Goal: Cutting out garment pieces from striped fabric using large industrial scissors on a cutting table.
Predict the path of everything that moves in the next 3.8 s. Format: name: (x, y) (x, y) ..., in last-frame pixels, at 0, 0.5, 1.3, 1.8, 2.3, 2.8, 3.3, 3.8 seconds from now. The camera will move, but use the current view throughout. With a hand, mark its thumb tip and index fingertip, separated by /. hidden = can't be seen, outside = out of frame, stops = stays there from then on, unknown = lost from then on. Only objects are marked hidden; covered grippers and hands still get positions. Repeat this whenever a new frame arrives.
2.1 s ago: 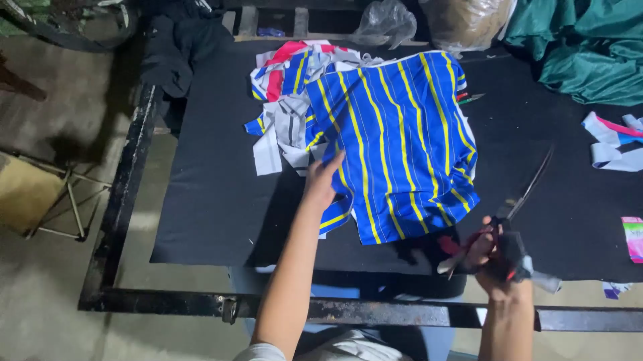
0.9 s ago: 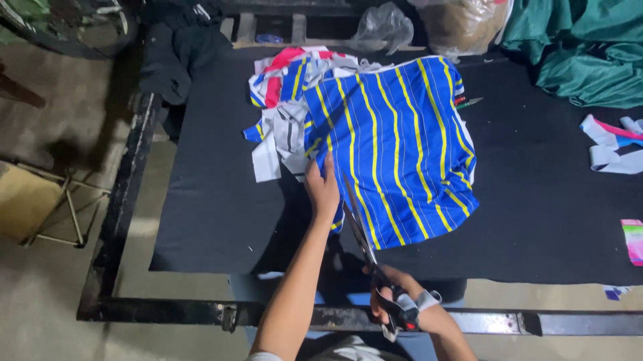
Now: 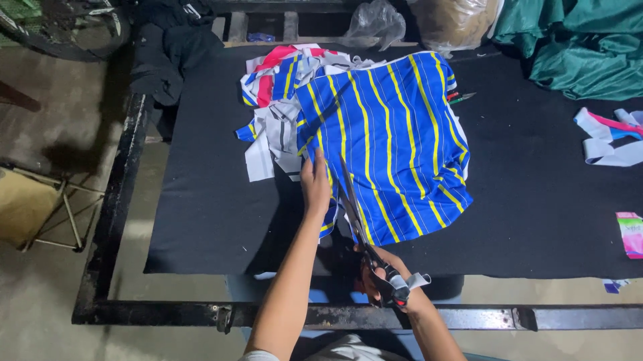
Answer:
left hand: (319, 153)/(326, 150) (320, 155)/(322, 145) (324, 159)/(327, 152) (329, 163)/(334, 158) (328, 163)/(334, 157) (326, 163)/(333, 157) (325, 165)/(331, 157) (326, 164)/(335, 162)
right hand: (376, 272)/(352, 254) (378, 268)/(353, 257) (359, 269)/(352, 249) (355, 263)/(353, 241) (358, 262)/(354, 238) (358, 264)/(356, 237) (357, 263)/(355, 239) (359, 263)/(355, 244)

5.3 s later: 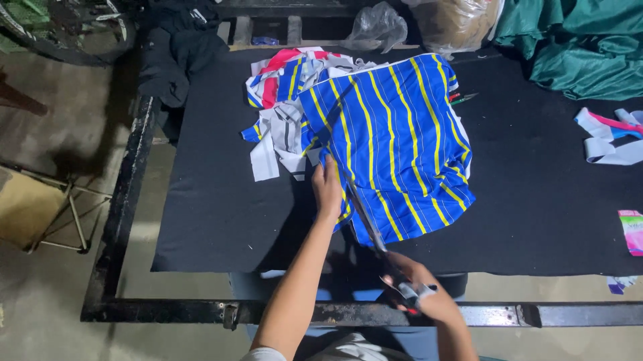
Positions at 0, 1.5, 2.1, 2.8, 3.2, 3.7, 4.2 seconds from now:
blue fabric with yellow stripes: (389, 147) (388, 146) (383, 145) (383, 146) (383, 152) (419, 36) (373, 118)
large scissors with wrapped handles: (380, 249) (506, 170) (514, 170) stops
left hand: (329, 158)/(335, 158) (329, 151)/(323, 144) (331, 148)/(324, 144) (358, 164)/(353, 169) (338, 163)/(328, 161) (365, 66)/(339, 18) (355, 136)/(315, 137)
right hand: (386, 297)/(378, 255) (492, 203)/(515, 174) (433, 193)/(442, 179) (406, 197)/(421, 178) (448, 203)/(442, 201) (501, 72)/(514, 36) (423, 172)/(433, 143)

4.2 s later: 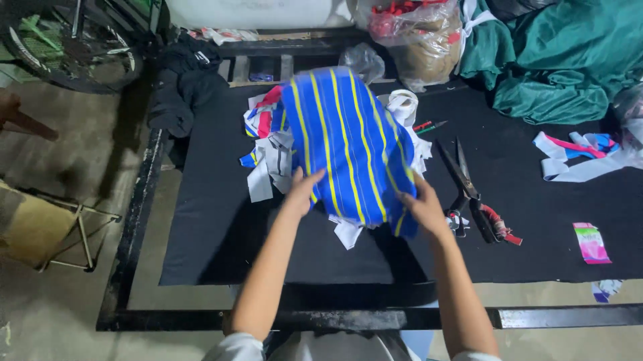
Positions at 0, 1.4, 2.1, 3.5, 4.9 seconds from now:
blue fabric with yellow stripes: (349, 148) (357, 198) (367, 210) (363, 162) (370, 160)
left hand: (332, 165)/(301, 164) (312, 163)/(308, 162) (299, 206)/(300, 192) (314, 193)/(308, 189) (329, 211)/(334, 211)
right hand: (392, 193)/(401, 168) (389, 145)/(390, 139) (458, 196)/(451, 176) (422, 200)/(428, 200) (323, 249)/(322, 249)

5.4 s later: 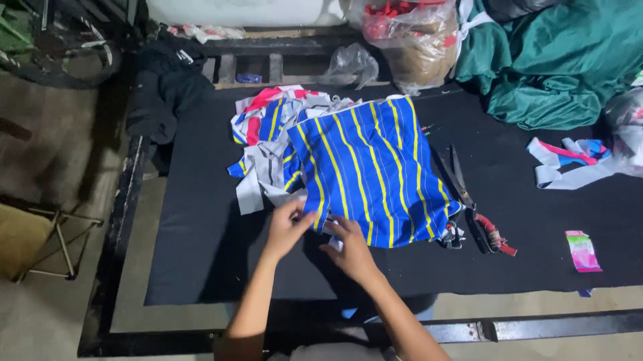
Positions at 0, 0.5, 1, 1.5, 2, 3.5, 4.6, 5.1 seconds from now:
blue fabric with yellow stripes: (368, 170) (365, 169) (356, 171) (360, 168) (359, 175) stops
large scissors with wrapped handles: (466, 201) (466, 201) (466, 201) (466, 201) (465, 201) (368, 261) (329, 260) (328, 252)
left hand: (320, 215)/(315, 216) (308, 204)/(299, 205) (307, 169)/(304, 167) (301, 174)/(296, 175) (306, 186)/(301, 187) (305, 182)/(308, 178) (303, 193)/(303, 190) (307, 197)/(305, 190)
right hand: (323, 247)/(324, 225) (404, 208)/(421, 194) (408, 198)/(412, 196) (381, 220)/(402, 198) (460, 231)/(468, 223) (382, 284)/(373, 274) (333, 290)/(327, 276) (332, 273)/(327, 267)

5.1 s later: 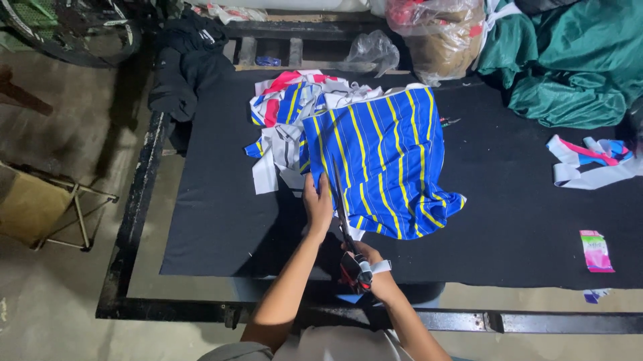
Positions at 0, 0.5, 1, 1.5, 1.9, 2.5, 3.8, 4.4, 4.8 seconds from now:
large scissors with wrapped handles: (345, 231) (346, 230) (346, 231) (347, 231) (345, 231) (346, 232) (346, 230) (348, 230) (415, 258)
right hand: (347, 252)/(340, 247) (344, 250)/(340, 245) (343, 251)/(339, 247) (343, 252)/(341, 250) (341, 252)/(339, 249) (340, 252)/(342, 253) (342, 250)/(343, 253) (347, 252)/(343, 248) (422, 295)/(418, 267)

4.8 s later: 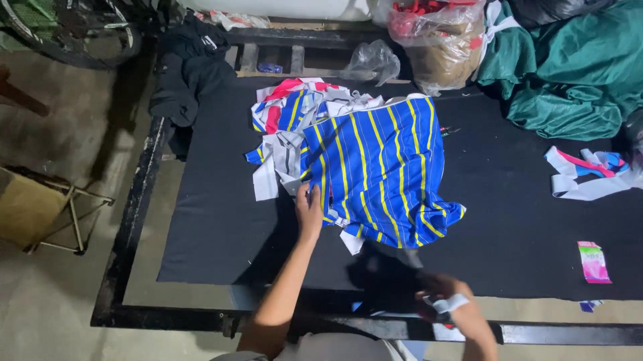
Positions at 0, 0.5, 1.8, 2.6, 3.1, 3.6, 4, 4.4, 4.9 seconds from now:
blue fabric with yellow stripes: (377, 170) (377, 172) (378, 179) (402, 100) (381, 164) (382, 167) (377, 169) (377, 165) (370, 176)
large scissors with wrapped handles: (417, 269) (498, 235) (480, 225) stops
left hand: (316, 187)/(313, 184) (320, 193)/(314, 189) (313, 190)/(315, 192) (323, 117)/(320, 101) (312, 193)/(308, 182) (317, 165)/(308, 175) (320, 160)/(314, 167) (314, 173)/(310, 183) (320, 176)/(316, 179)
right hand: (423, 307)/(419, 278) (490, 265)/(494, 263) (446, 218)/(439, 217) (472, 150)/(478, 119) (468, 217)/(466, 205) (391, 214)/(408, 194) (406, 210)/(409, 206) (415, 207)/(413, 204) (408, 205)/(410, 213)

